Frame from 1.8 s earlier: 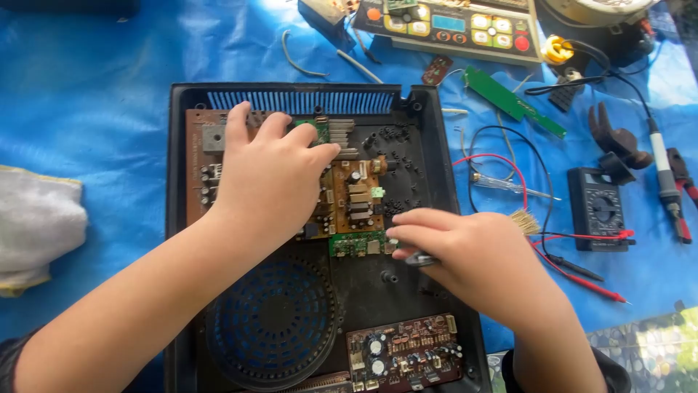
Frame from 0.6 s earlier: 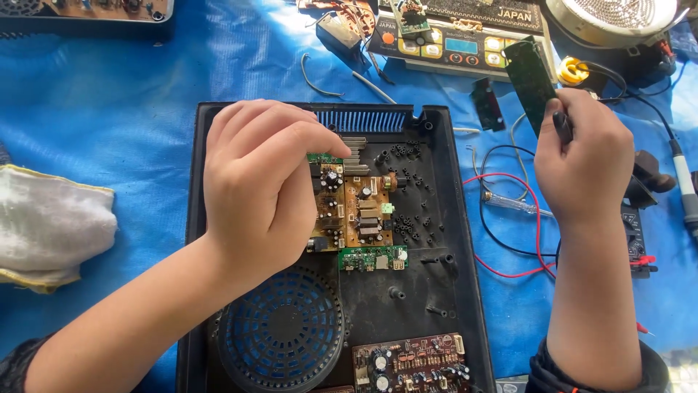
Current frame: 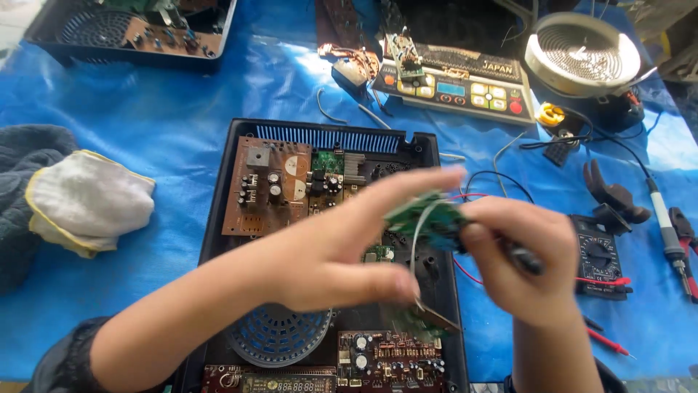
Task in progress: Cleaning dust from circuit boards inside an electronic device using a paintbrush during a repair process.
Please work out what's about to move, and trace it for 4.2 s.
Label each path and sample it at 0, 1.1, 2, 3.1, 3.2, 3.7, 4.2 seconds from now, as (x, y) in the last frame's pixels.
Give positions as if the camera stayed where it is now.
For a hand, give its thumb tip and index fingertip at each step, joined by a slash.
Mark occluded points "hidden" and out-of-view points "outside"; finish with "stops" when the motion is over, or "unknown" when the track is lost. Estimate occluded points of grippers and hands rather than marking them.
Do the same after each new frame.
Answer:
paintbrush with black handle: (504, 249) (423, 223) (434, 198) (501, 201) (457, 230) (439, 234) (433, 250)
long green circuit board: (428, 222) (346, 177) (352, 189) (356, 199) (352, 200) (343, 192) (343, 190)
small brown circuit board: (431, 319) (349, 191) (367, 192) hidden hidden hidden hidden
short white wire: (416, 240) (354, 133) (374, 147) hidden hidden hidden hidden
left hand: (416, 287)/(459, 173) (334, 141)/(382, 154) (346, 140)/(411, 147) (371, 161)/(430, 186) (355, 157)/(423, 182) (335, 152)/(413, 176) (332, 146)/(409, 173)
right hand: (470, 227)/(457, 223) (443, 256)/(423, 245) (465, 241)/(448, 232) (598, 245)/(561, 235) (522, 252)/(485, 250) (488, 258)/(460, 268) (496, 258)/(456, 255)

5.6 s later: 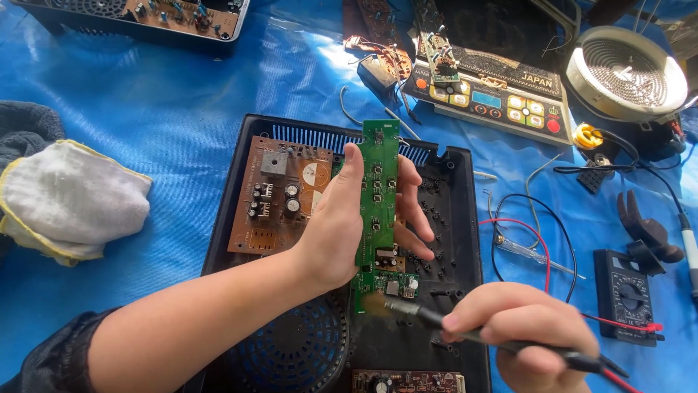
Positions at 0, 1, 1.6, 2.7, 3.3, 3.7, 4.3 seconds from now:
paintbrush with black handle: (480, 333) (477, 290) (504, 290) (481, 301) (480, 313) (517, 320) (522, 294)
long green circuit board: (375, 213) (369, 233) (394, 246) (381, 232) (378, 228) (384, 238) (414, 275)
left hand: (355, 146)/(417, 182) (356, 151)/(400, 180) (398, 174)/(459, 175) (382, 160)/(420, 192) (374, 152)/(417, 172) (392, 159)/(436, 178) (414, 215)/(472, 287)
right hand: (545, 355)/(483, 336) (569, 353)/(500, 327) (604, 366)/(545, 329) (567, 357)/(507, 340) (539, 355)/(491, 336) (616, 345)/(518, 316) (462, 273)/(461, 257)

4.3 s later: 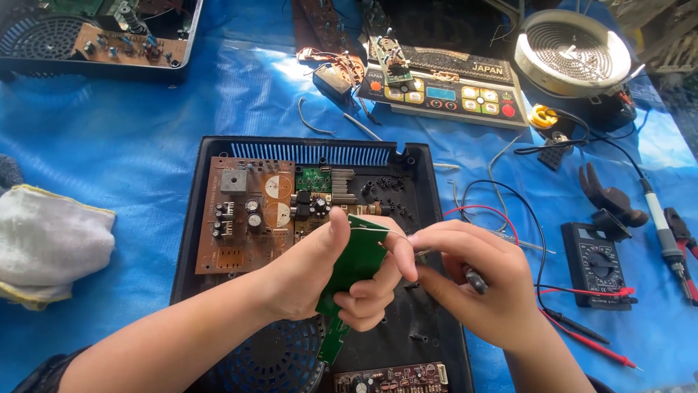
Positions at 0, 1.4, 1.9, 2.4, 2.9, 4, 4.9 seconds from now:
paintbrush with black handle: (471, 277) (467, 302) (475, 297) (491, 299) (489, 296) (519, 277) (467, 292)
long green circuit board: (349, 273) (362, 268) (367, 269) (366, 276) (371, 282) (355, 268) (401, 268)
small brown circuit board: hidden hidden hidden (419, 293) (426, 298) (447, 261) hidden
short white wire: (371, 228) (371, 255) (376, 262) (407, 273) (429, 283) (417, 272) hidden
left hand: (339, 215)/(409, 277) (410, 257)/(411, 271) (409, 264)/(411, 277) (407, 267)/(406, 275) (413, 274)/(409, 285) (393, 258)/(393, 265) (405, 295)/(429, 219)
right hand: (417, 264)/(412, 249) (414, 299)/(413, 272) (424, 294)/(427, 285) (437, 294)/(437, 281) (451, 291)/(454, 290) (467, 249)/(464, 242) (408, 279)/(413, 250)

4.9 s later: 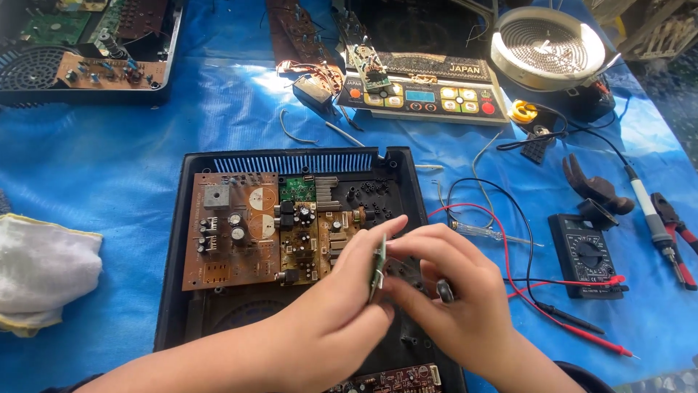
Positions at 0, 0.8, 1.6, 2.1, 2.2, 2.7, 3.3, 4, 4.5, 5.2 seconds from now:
paintbrush with black handle: (444, 290) (476, 293) (473, 294) (474, 299) (470, 301) (466, 303) (458, 301) (459, 291) (463, 280) (472, 301)
long green circuit board: (377, 271) (368, 270) (370, 274) (370, 268) (370, 268) (376, 271) (382, 269) (385, 275) (385, 300) (389, 310)
short white wire: hidden (409, 262) (411, 267) (412, 266) (410, 266) (438, 268) (453, 257) (439, 242) (415, 226) (418, 239)
left hand: (381, 298)/(403, 221) (382, 273)/(393, 250) (383, 280)/(390, 269) (376, 270)/(377, 263) (374, 267)/(372, 262) (375, 270)/(374, 262) (375, 274)/(384, 268) (377, 276)/(385, 268) (377, 276)/(387, 277) (368, 274)/(409, 275)
right hand: (386, 282)/(389, 252) (421, 268)/(428, 263) (423, 276)/(429, 266) (423, 276)/(429, 267) (420, 278)/(426, 269) (409, 281)/(415, 263) (405, 282)/(412, 269) (407, 268)/(407, 270) (416, 272)/(413, 275) (431, 273)/(425, 274)

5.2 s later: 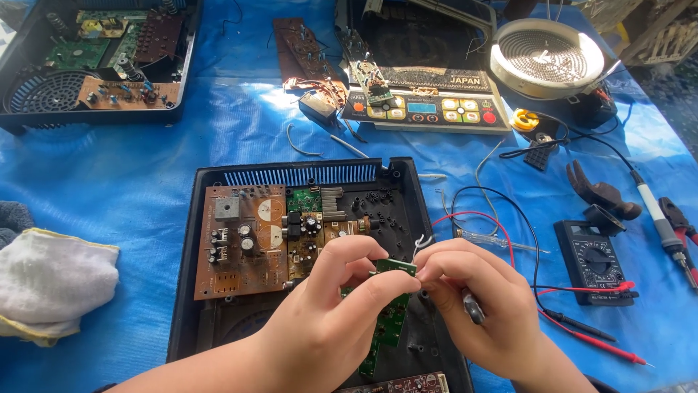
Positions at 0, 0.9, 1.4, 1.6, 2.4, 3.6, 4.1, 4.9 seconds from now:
paintbrush with black handle: (471, 306) (466, 302) (468, 295) (468, 294) (458, 284) (485, 273) (528, 264) (574, 218)
long green circuit board: (390, 314) (387, 311) (389, 310) (387, 309) (387, 308) (390, 309) (389, 308) (382, 298)
short white wire: (418, 246) (390, 256) (390, 243) (397, 246) (418, 255) (458, 247) (511, 221) (506, 185)
left hand: (369, 280)/(408, 281) (374, 276)/(402, 273) (371, 276)/(383, 271) (369, 272)/(386, 236) (362, 274)/(396, 281) (366, 277)/(372, 296) (361, 274)/(371, 288) (372, 259)/(373, 233)
right hand: (431, 278)/(425, 279) (433, 272)/(425, 268) (426, 274)/(423, 263) (420, 274)/(417, 260) (423, 265)/(423, 265) (445, 246)/(437, 248) (504, 222)/(496, 222) (532, 184)/(530, 186)

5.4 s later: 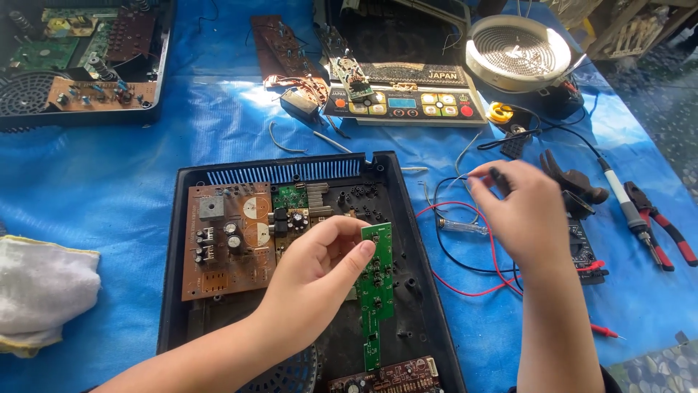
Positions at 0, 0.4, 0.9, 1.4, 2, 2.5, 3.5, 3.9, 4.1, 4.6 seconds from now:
paintbrush with black handle: (502, 183) (470, 182) (500, 188) (459, 238) (445, 248) (416, 276) (407, 229) (392, 247) (414, 217) (425, 261)
long green circuit board: (375, 291) (379, 291) (376, 278) (371, 265) (354, 241) (338, 224) (323, 202) (320, 204) (325, 204) (329, 210)
left hand: (369, 245)/(377, 242) (380, 262)/(380, 259) (373, 254)/(376, 247) (356, 233)/(362, 213) (338, 219)/(353, 209) (311, 199)/(317, 179) (305, 192)/(321, 184) (304, 193)/(320, 187) (309, 195)/(322, 195) (310, 199)/(325, 189)
right hand: (473, 183)/(467, 180) (456, 187)/(458, 192) (526, 168)/(503, 155) (535, 229)/(470, 239) (523, 243)/(467, 247) (459, 261)/(421, 279) (484, 260)/(438, 261) (434, 291)/(408, 291) (462, 273)/(426, 268) (509, 259)/(451, 276)

